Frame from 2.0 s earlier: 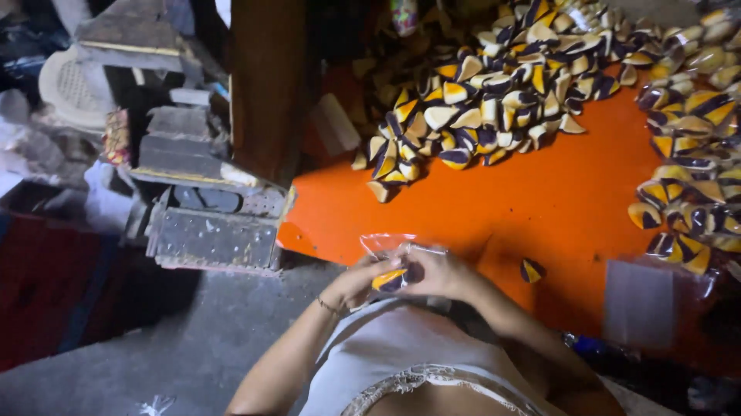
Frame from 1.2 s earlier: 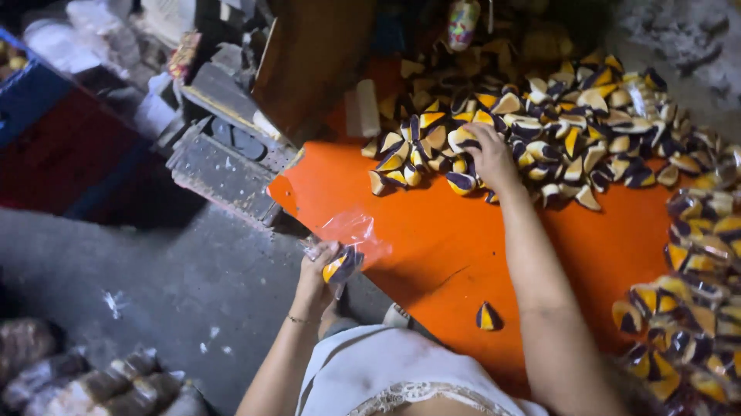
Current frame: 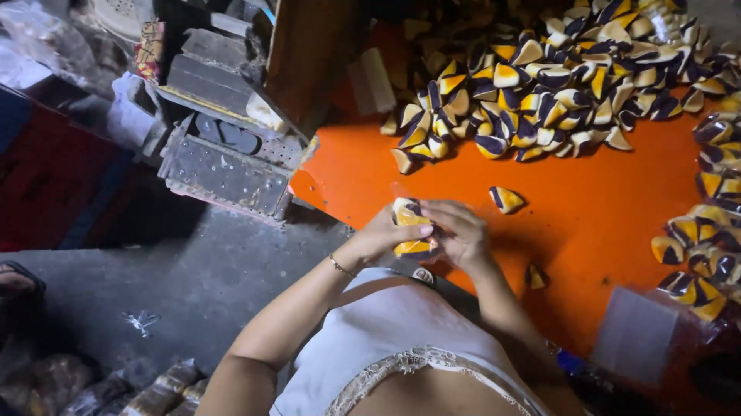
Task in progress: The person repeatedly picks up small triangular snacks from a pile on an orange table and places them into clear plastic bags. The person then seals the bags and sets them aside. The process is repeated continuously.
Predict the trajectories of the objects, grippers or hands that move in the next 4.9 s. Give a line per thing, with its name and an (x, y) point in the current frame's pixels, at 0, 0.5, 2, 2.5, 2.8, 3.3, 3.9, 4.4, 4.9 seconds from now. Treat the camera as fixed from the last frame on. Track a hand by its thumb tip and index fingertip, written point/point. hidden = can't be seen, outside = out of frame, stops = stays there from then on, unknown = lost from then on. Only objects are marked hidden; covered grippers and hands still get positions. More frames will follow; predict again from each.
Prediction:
clear plastic bag: (413, 229) (325, 208) (461, 241) (495, 358) (462, 399) (416, 398) outside outside outside
yellow and purple triangular snack: (415, 247) (316, 224) (452, 263) (509, 374) (472, 409) (422, 409) outside outside outside
yellow and purple triangular snack: (409, 215) (299, 198) (430, 228) hidden hidden hidden hidden hidden hidden
left hand: (436, 240)/(436, 212) (323, 207)/(318, 194) (460, 242)/(455, 223) (482, 345)/(473, 335) (451, 371)/(449, 381) outside (373, 415)/(366, 404) (504, 398)/(511, 383) (689, 408)/(706, 397)
right hand: (426, 222)/(428, 214) (389, 180)/(397, 164) (511, 269)/(532, 267) (498, 342)/(497, 345) (462, 384)/(454, 387) (413, 359)/(404, 345) (382, 403)/(382, 401) (579, 407)/(584, 412) (740, 384)/outside

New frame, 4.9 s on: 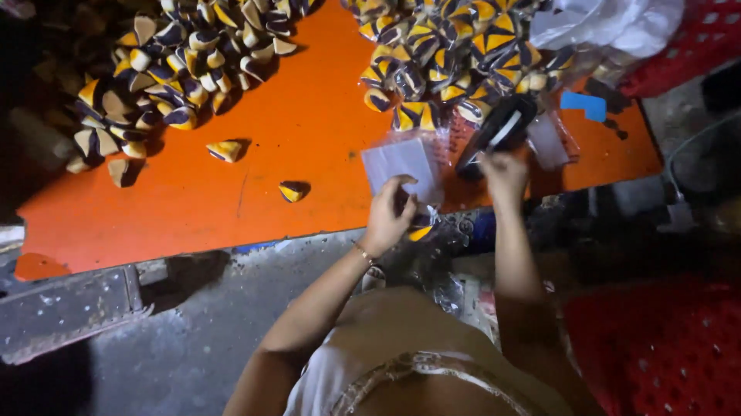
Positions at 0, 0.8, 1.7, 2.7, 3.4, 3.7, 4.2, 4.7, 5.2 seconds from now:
clear plastic bag: (419, 222) (457, 137) hidden hidden hidden hidden hidden hidden hidden
clear plastic bag: hidden hidden (243, 262) (145, 244) (192, 177) (225, 181) (199, 206) (185, 192) (105, 222)
yellow and purple triangular snack: (227, 150) (227, 150) (227, 150) (98, 165) (187, 199) (221, 202) (195, 236) (178, 218) (103, 248)
yellow and purple triangular snack: hidden hidden (282, 48) (282, 48) (282, 48) (282, 48) (283, 43) (231, 136) (80, 237)
left hand: (415, 200)/(415, 183) (401, 191)/(401, 186) (216, 254)/(217, 254) (110, 249)/(126, 234) (178, 157)/(185, 162) (220, 183)/(223, 181) (173, 214)/(185, 220) (151, 189)/(172, 194) (94, 220)/(96, 220)
right hand: (483, 155)/(489, 159) (477, 119)/(477, 113) (254, 211)/(248, 203) (105, 181)/(100, 162) (206, 205)/(195, 186) (234, 189)/(218, 177) (280, 57)/(272, 36) (231, 145)/(228, 117) (118, 150)/(123, 134)

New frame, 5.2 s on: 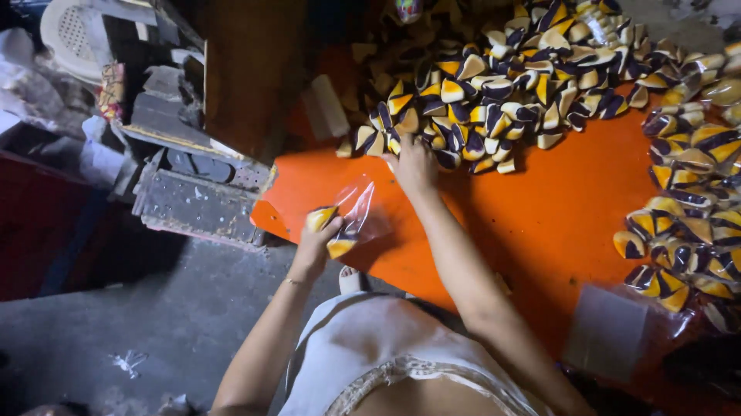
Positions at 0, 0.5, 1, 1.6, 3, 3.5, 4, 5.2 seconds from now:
clear plastic bag: (351, 220) (344, 236) (339, 234) (342, 236) (523, 312) (496, 387) (470, 346) (648, 393)
yellow and purple triangular snack: (342, 245) (331, 260) (327, 254) (328, 258) (527, 350) hidden hidden hidden
yellow and purple triangular snack: (323, 217) (319, 231) (314, 224) (318, 227) (487, 301) hidden hidden hidden
yellow and purple triangular snack: (395, 144) (414, 195) stops
yellow and purple triangular snack: hidden (438, 205) (438, 205) (438, 205) (509, 292) hidden hidden hidden
yellow and purple triangular snack: hidden hidden (443, 196) (482, 214) (510, 301) hidden hidden hidden
left hand: (350, 217)/(340, 209) (340, 232)/(331, 221) (340, 226)/(333, 217) (341, 230)/(337, 221) (524, 317)/(514, 293) (505, 360)/(492, 360) (481, 340)/(477, 338) (640, 372)/(656, 356)
right hand: (389, 157)/(404, 147) (450, 151)/(454, 149) (445, 201)/(449, 190) (471, 216)/(486, 213) (584, 344)/(641, 339) (501, 385)/(500, 380) (474, 319)/(479, 311) (698, 366)/(701, 371)

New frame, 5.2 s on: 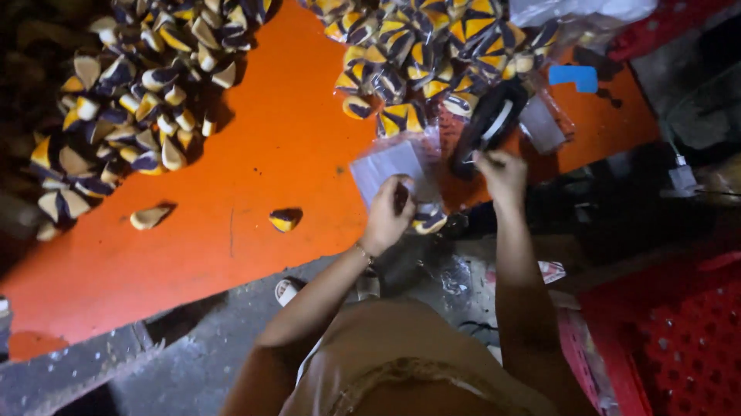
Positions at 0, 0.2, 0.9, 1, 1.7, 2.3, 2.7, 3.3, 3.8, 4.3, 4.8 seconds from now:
clear plastic bag: (425, 214) (430, 207) (475, 49) (479, 40) hidden hidden hidden hidden hidden hidden hidden
clear plastic bag: hidden hidden hidden hidden (251, 271) (154, 292) (182, 279) (179, 243) (132, 291) (92, 271) (138, 248)
yellow and purple triangular snack: (148, 217) (148, 217) (148, 217) (148, 217) (148, 217) (148, 217) (138, 220) (192, 244) (162, 289) (121, 269) (154, 246)
left hand: (412, 203)/(410, 181) (417, 197)/(415, 175) (396, 219)/(396, 212) (395, 208)/(392, 200) (210, 269)/(213, 264) (126, 300)/(136, 285) (152, 286)/(159, 272) (137, 240)/(141, 233) (134, 274)/(149, 269) (55, 254)/(111, 244) (71, 229)/(146, 230)
right hand: (472, 156)/(480, 157) (464, 181)/(473, 179) (469, 107)/(473, 76) (447, 101)/(454, 73) (249, 236)/(238, 235) (204, 225)/(181, 214) (141, 225)/(115, 220) (188, 269)/(173, 254) (147, 279)/(109, 271) (102, 280)/(81, 267) (157, 254)/(138, 234)

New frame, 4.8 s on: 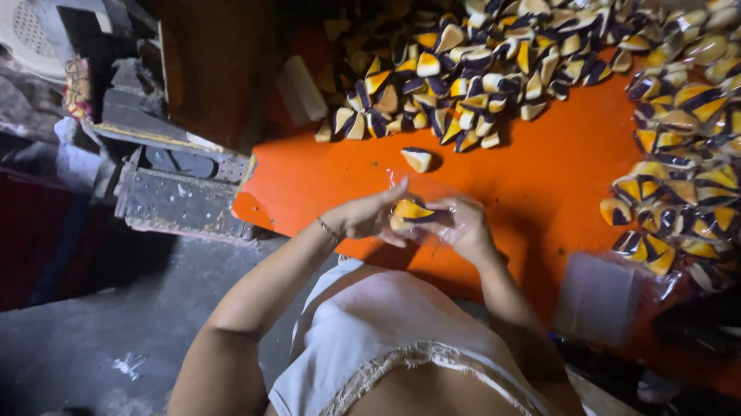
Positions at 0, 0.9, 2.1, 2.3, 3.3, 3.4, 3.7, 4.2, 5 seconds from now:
clear plastic bag: (419, 215) (443, 267) (356, 186) (363, 180) (393, 237) (379, 235) (360, 213) (407, 196) (562, 276)
yellow and purple triangular snack: (411, 213) (433, 284) (342, 215) (352, 211) (387, 257) (375, 256) (357, 236) (409, 216) (540, 297)
yellow and purple triangular snack: hidden hidden (442, 106) (439, 106) (366, 236) (351, 237) (332, 213) (398, 181) (534, 268)
left hand: (410, 175)/(424, 200) (440, 252)/(438, 255) (336, 174)/(340, 180) (342, 172)/(345, 174) (388, 235)/(379, 228) (375, 234)/(368, 228) (351, 209)/(347, 205) (419, 197)/(409, 181) (570, 279)/(552, 231)
right hand: (421, 226)/(425, 203) (460, 287)/(458, 283) (442, 115)/(453, 98) (436, 113)/(447, 96) (448, 142)/(456, 126) (451, 128)/(459, 117) (430, 127)/(449, 107) (431, 192)/(433, 182) (595, 278)/(617, 276)

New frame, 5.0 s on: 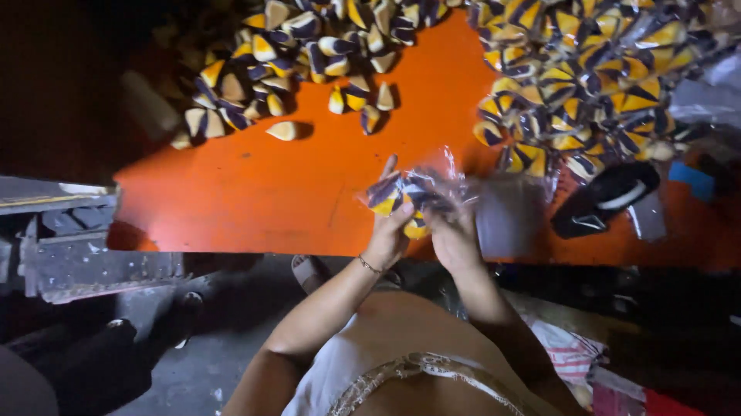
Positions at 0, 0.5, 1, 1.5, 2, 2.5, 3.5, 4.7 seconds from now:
clear plastic bag: (413, 199) (435, 268) (421, 255) (403, 257) (503, 251) (563, 241) hidden hidden
clear plastic bag: hidden hidden hidden hidden hidden hidden (499, 210) (352, 166)
left hand: (408, 197)/(393, 160) (440, 256)/(433, 252) (423, 249)/(428, 252) (408, 252)/(411, 245) (508, 236)/(512, 219) (567, 220)/(573, 204) (483, 204)/(477, 188) (334, 154)/(340, 149)
right hand: (446, 192)/(464, 184) (440, 259)/(440, 253) (435, 214)/(430, 220) (420, 264)/(415, 251) (543, 235)/(561, 244) (585, 231)/(590, 236) (492, 205)/(494, 197) (390, 114)/(381, 87)

